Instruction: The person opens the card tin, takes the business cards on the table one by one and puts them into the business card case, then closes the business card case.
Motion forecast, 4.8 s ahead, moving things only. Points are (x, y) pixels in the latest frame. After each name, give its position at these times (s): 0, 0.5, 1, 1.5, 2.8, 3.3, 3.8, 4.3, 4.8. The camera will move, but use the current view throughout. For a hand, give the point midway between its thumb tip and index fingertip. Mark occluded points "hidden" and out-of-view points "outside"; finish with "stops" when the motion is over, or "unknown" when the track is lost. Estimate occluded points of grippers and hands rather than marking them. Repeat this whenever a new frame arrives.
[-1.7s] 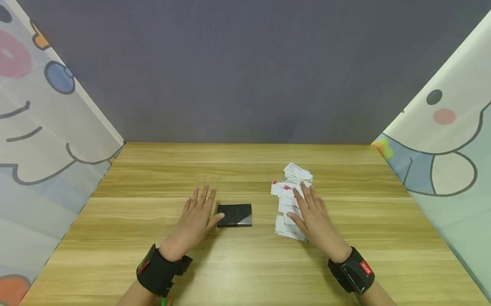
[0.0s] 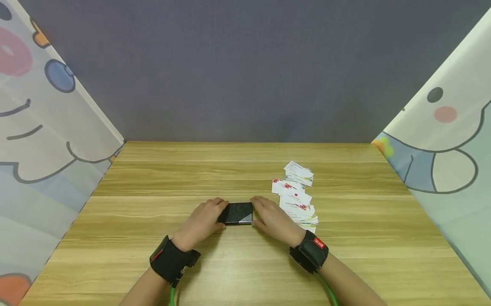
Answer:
left hand: (225, 219) (224, 220) (222, 223) (222, 224) (223, 205) (223, 210) unknown
right hand: (250, 215) (247, 214) (247, 214) (247, 214) (247, 215) (253, 214) (289, 198) (302, 197) (302, 196)

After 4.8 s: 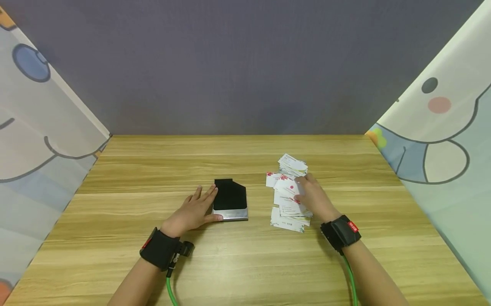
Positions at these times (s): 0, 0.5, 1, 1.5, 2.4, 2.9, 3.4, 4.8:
white business card with red flowers: (291, 187) (279, 187) (242, 187) (231, 192) (230, 205) stops
right hand: (297, 190) (288, 184) (251, 181) (236, 188) (234, 202) (234, 206) (236, 205) (288, 186)

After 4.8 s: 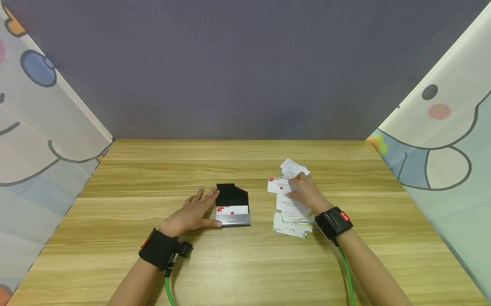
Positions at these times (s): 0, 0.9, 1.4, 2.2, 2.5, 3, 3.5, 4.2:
white business card with red flowers: (282, 186) (281, 192) (281, 191) (264, 192) (248, 194) (233, 198) (233, 204) (233, 211)
right hand: (290, 190) (287, 193) (287, 190) (270, 187) (254, 189) (238, 193) (237, 199) (236, 209)

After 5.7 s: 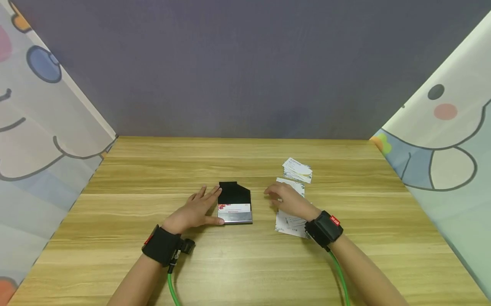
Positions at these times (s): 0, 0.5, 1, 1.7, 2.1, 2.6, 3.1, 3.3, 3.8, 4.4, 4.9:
white business card with yellow curve: (295, 206) (295, 206) (292, 208) (293, 206) (293, 205) (285, 200) (260, 195) (251, 196) (235, 195) (235, 204) (235, 208)
right hand: (268, 201) (292, 208) (295, 212) (296, 205) (298, 200) (289, 194) (263, 190) (253, 191) (236, 190) (235, 200) (235, 207)

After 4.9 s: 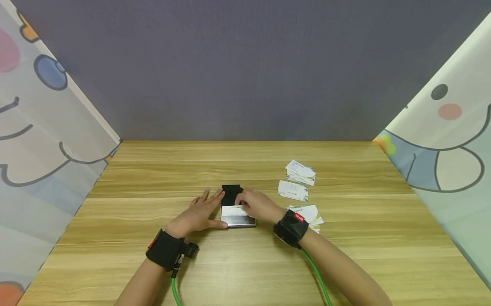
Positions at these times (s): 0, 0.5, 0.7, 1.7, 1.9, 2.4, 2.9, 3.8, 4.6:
white business card with text and yellow trim: (305, 212) (305, 212) (305, 212) (305, 212) (305, 212) (302, 214) (302, 213) (303, 210) (285, 199)
right hand: (238, 210) (238, 212) (240, 210) (285, 210) (294, 212) (307, 218) (308, 219) (310, 209) (290, 198)

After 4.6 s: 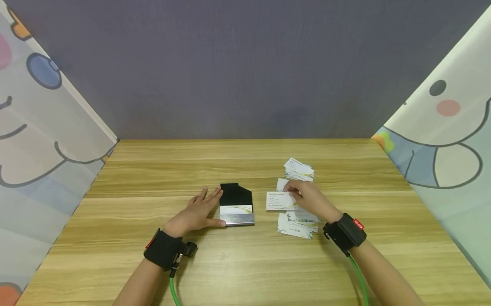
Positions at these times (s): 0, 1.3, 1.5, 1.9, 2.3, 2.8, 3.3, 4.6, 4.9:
white business card with text and yellow trim: (282, 201) (237, 201) (237, 202) (237, 205) (237, 208) stops
right hand: (288, 196) (240, 196) (239, 197) (239, 199) (239, 204) (239, 210) (243, 207) (307, 216) (307, 215)

